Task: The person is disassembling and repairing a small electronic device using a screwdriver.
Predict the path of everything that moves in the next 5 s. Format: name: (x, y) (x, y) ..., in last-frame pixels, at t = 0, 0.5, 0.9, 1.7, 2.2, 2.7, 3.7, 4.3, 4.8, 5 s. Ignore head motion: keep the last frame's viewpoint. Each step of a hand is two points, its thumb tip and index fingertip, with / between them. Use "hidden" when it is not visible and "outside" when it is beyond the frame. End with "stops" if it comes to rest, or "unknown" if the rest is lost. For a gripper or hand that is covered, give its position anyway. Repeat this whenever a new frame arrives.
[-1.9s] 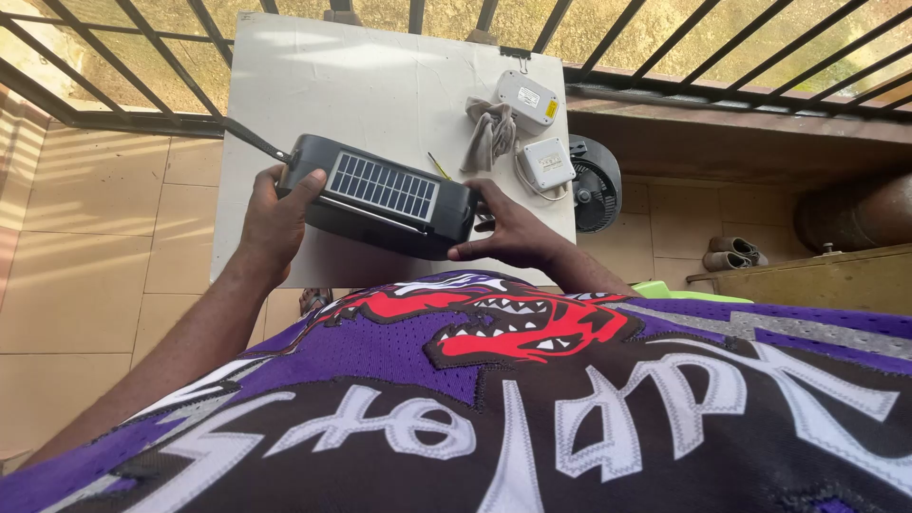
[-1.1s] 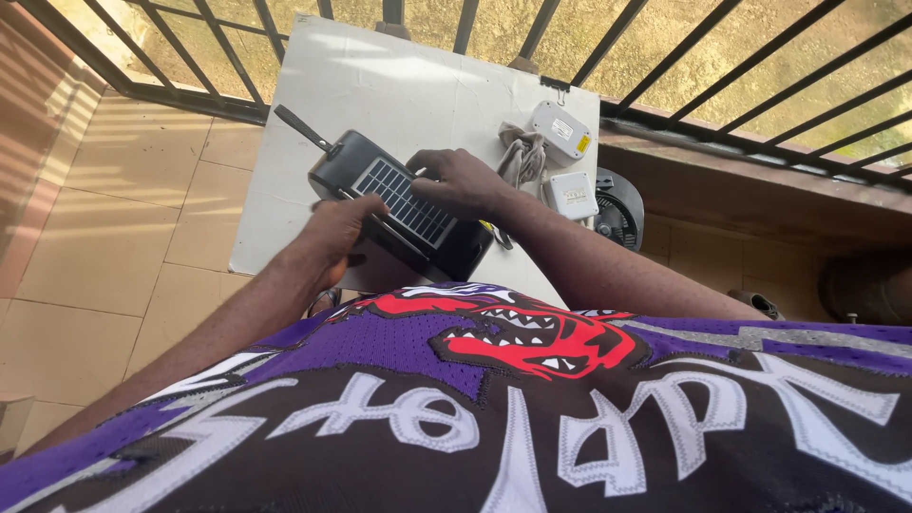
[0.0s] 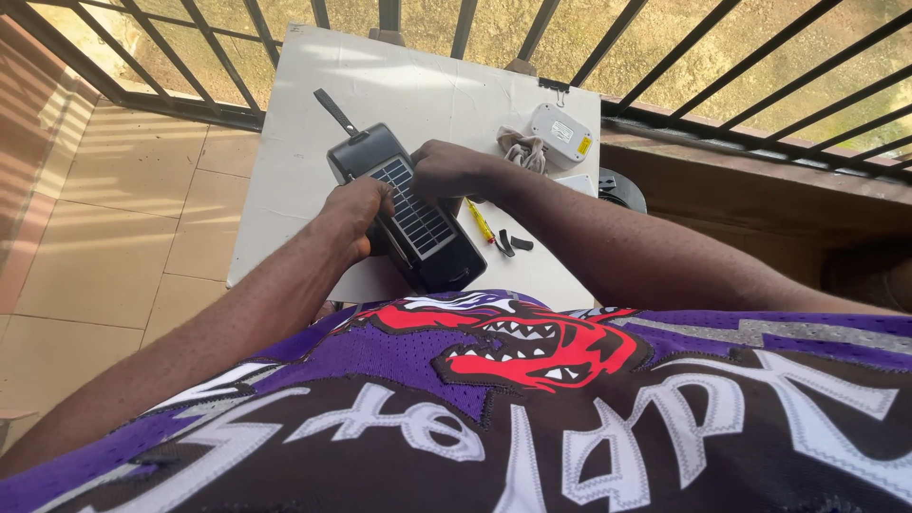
black radio with solar panel: (408, 209) (409, 210) (408, 204) (420, 201) (423, 201) (424, 199) (427, 195) (425, 198) (430, 194) (435, 193)
left hand: (391, 206)/(391, 194) (393, 204)/(392, 196) (392, 199)/(386, 184) (401, 166)/(345, 124) (410, 175)/(405, 183) (393, 99)/(391, 113) (399, 177)/(383, 190) (380, 175)/(377, 176) (349, 153)/(370, 153) (364, 144)/(381, 148)
right hand: (429, 195)/(417, 194) (427, 194)/(425, 196) (431, 210)/(426, 206) (433, 172)/(430, 144) (429, 168)/(428, 168) (431, 166)/(429, 168) (439, 158)/(434, 175) (437, 159)/(432, 176) (449, 163)/(450, 171) (454, 156)/(455, 169)

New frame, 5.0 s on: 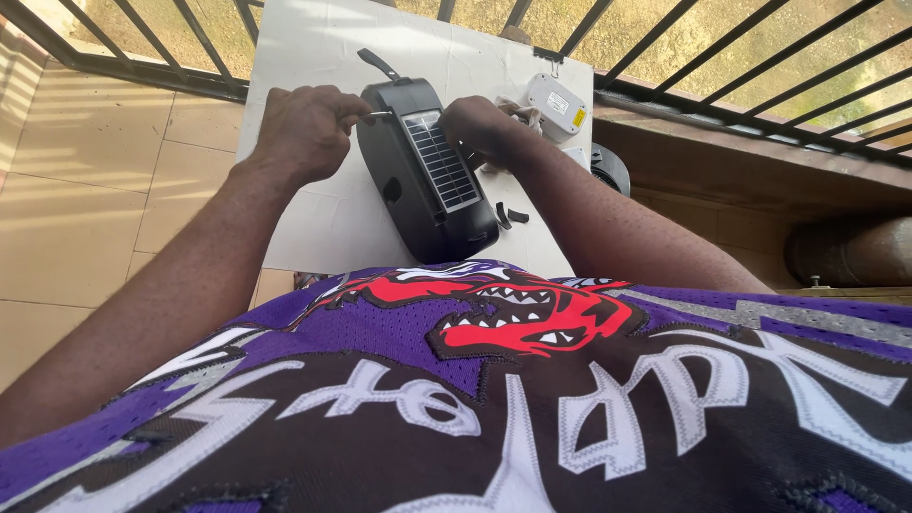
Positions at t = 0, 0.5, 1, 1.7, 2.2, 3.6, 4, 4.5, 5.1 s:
black radio with solar panel: (428, 170) (429, 169) (430, 172) (440, 161) (449, 159) (387, 160) (363, 122) (332, 61) (327, 39)
left hand: (352, 116)/(370, 121) (356, 116)/(369, 114) (363, 126)/(368, 99) (390, 178)/(377, 180) (413, 172)/(399, 194) (341, 125)/(381, 142) (310, 86)/(343, 122) (286, 28)/(300, 68) (295, 11)/(301, 48)
right hand: (446, 131)/(447, 145) (448, 130)/(451, 144) (448, 128)/(450, 143) (483, 136)/(474, 142) (492, 140)/(483, 149) (431, 195)/(424, 149) (405, 179)/(402, 114) (394, 71)/(385, 47) (396, 33)/(383, 18)

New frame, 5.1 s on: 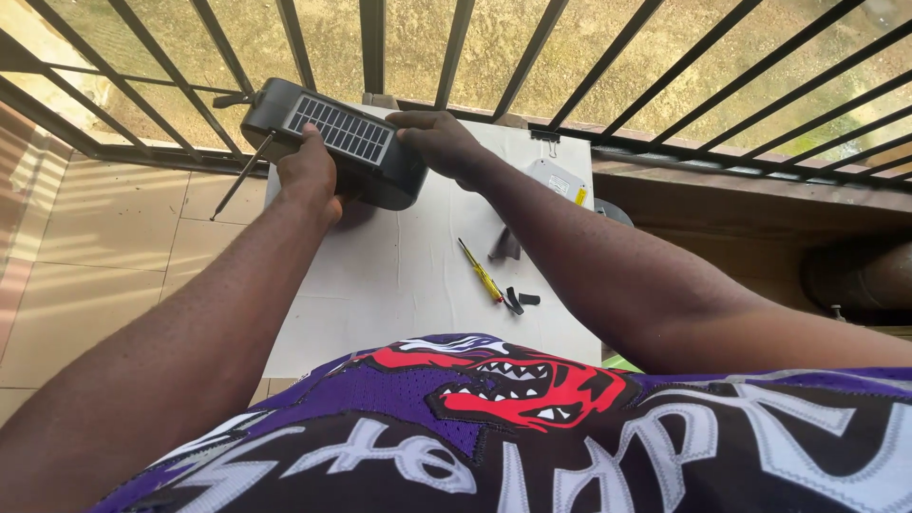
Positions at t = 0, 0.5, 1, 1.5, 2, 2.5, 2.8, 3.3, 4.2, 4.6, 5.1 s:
white socket adapter with yellow sticker: (559, 182) (559, 182) (559, 182) (559, 182) (559, 182) (563, 191) (561, 191) (558, 193) (590, 204) (515, 277) (413, 311)
left hand: (305, 126)/(311, 150) (314, 129)/(315, 139) (330, 145)/(330, 157) (411, 187)/(408, 203) (501, 253)/(491, 261) (508, 262)/(499, 268) (516, 257)/(505, 263) (556, 216)/(545, 226) (548, 196)/(538, 215) (496, 247)/(489, 263) (396, 292)/(389, 293)
right hand: (400, 136)/(386, 120) (398, 126)/(380, 109) (402, 126)/(411, 106) (509, 145)/(490, 140) (595, 232)/(581, 228) (566, 214)/(583, 192) (569, 215)/(597, 189) (561, 218)/(602, 171) (582, 236)/(610, 198) (522, 318)/(539, 257) (472, 314)/(487, 305)

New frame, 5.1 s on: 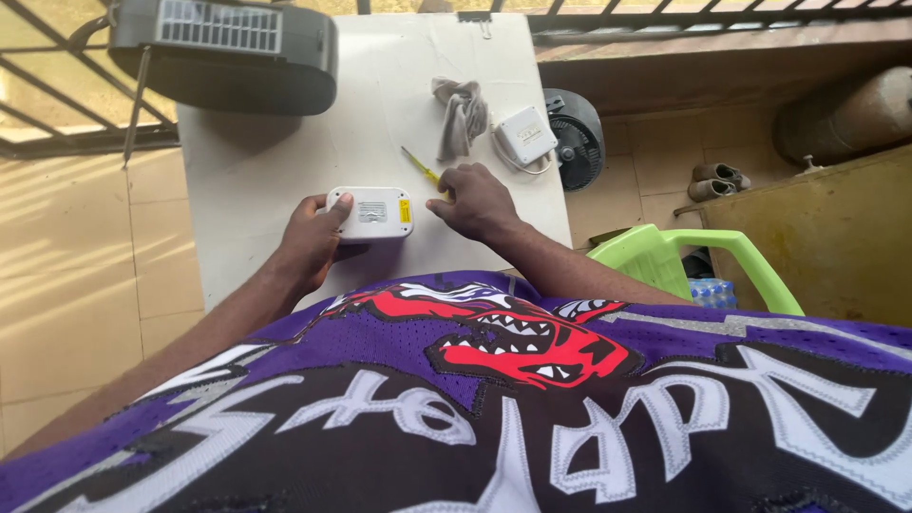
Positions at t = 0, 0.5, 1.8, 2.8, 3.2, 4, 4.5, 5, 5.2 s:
white socket adapter with yellow sticker: (370, 214) (385, 208) (394, 213) stops
yellow screwdriver: (429, 174) (443, 167) (452, 185) (439, 183) (435, 185) stops
left hand: (346, 195)/(343, 202) (403, 246)/(331, 170) (398, 248)/(380, 186) (398, 254)/(383, 192) stops
right hand: (431, 206)/(445, 195) (451, 191)/(464, 176) (462, 175)/(470, 188) (437, 168)/(462, 182) (419, 189)/(433, 184) (417, 184)/(441, 182) (429, 165)/(462, 177) (423, 192)/(443, 188) (430, 193)/(448, 186)

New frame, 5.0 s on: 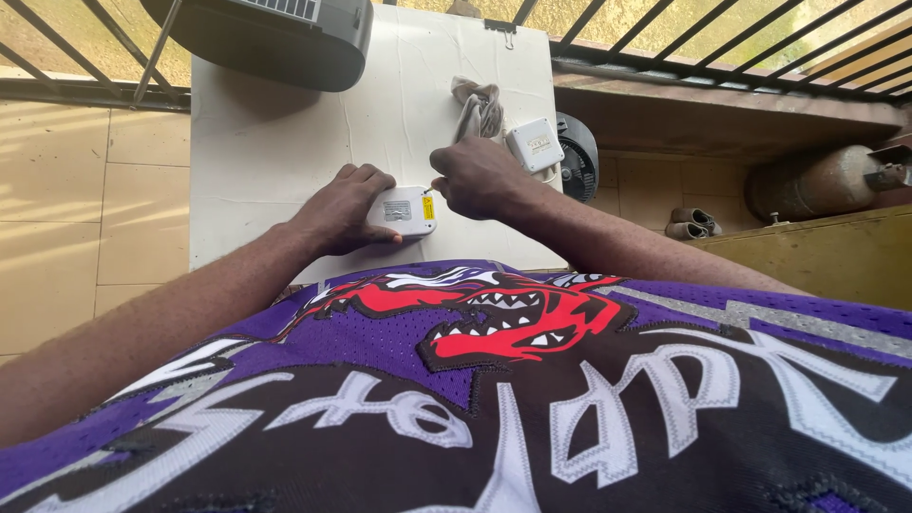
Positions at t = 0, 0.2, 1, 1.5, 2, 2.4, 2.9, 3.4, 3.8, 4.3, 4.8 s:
yellow screwdriver: (435, 185) (439, 185) (488, 144) (478, 151) (464, 151) (463, 150) (466, 171) (454, 170) (453, 171) (447, 167) (436, 172)
left hand: (399, 248)/(391, 187) (399, 248)/(392, 187) (395, 199)/(389, 211) (371, 171)/(412, 207) (367, 185)/(402, 225) (392, 195)/(386, 213) (392, 242)/(382, 176) (401, 254)/(379, 180) (397, 247)/(380, 182) stops
right hand: (433, 186)/(454, 185) (440, 188)/(459, 184) (482, 152)/(497, 152) (477, 152)/(487, 161) (469, 150)/(473, 162) (471, 155)/(473, 155) (468, 171)/(478, 173) (452, 173)/(460, 172) (453, 176)/(460, 172) (446, 172)/(452, 166) (436, 158)/(463, 167)

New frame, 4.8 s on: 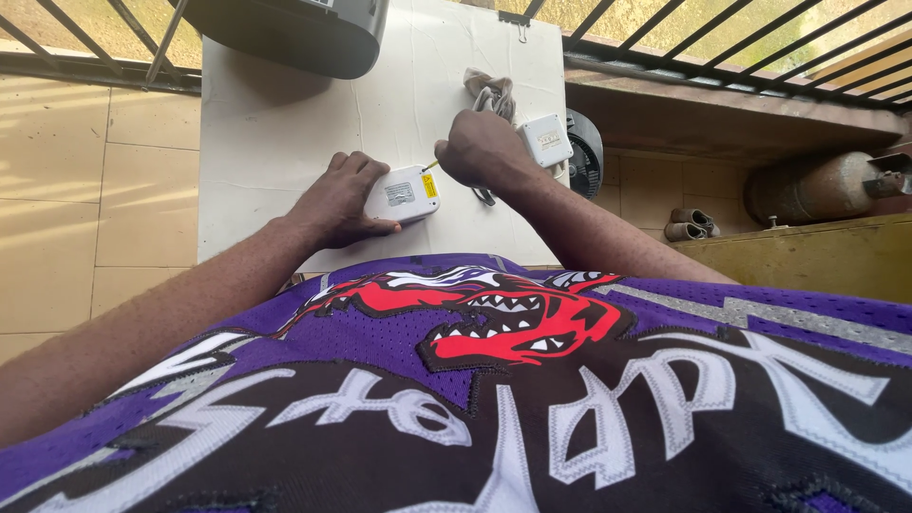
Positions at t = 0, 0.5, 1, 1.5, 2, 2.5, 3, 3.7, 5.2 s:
left hand: (396, 235)/(384, 170) (396, 237)/(384, 172) (396, 235)/(385, 170) (397, 237)/(384, 171) (433, 178)/(433, 150) (436, 154)/(424, 170) (418, 161)/(429, 150) (431, 163)/(429, 157) (428, 168)/(425, 161)
right hand: (440, 146)/(467, 157) (433, 163)/(452, 163) (429, 140)/(461, 146) (437, 167)/(447, 158) (421, 139)/(432, 134) (424, 148)/(452, 157) (451, 152)/(456, 141) (420, 134)/(451, 156) (413, 142)/(449, 140)

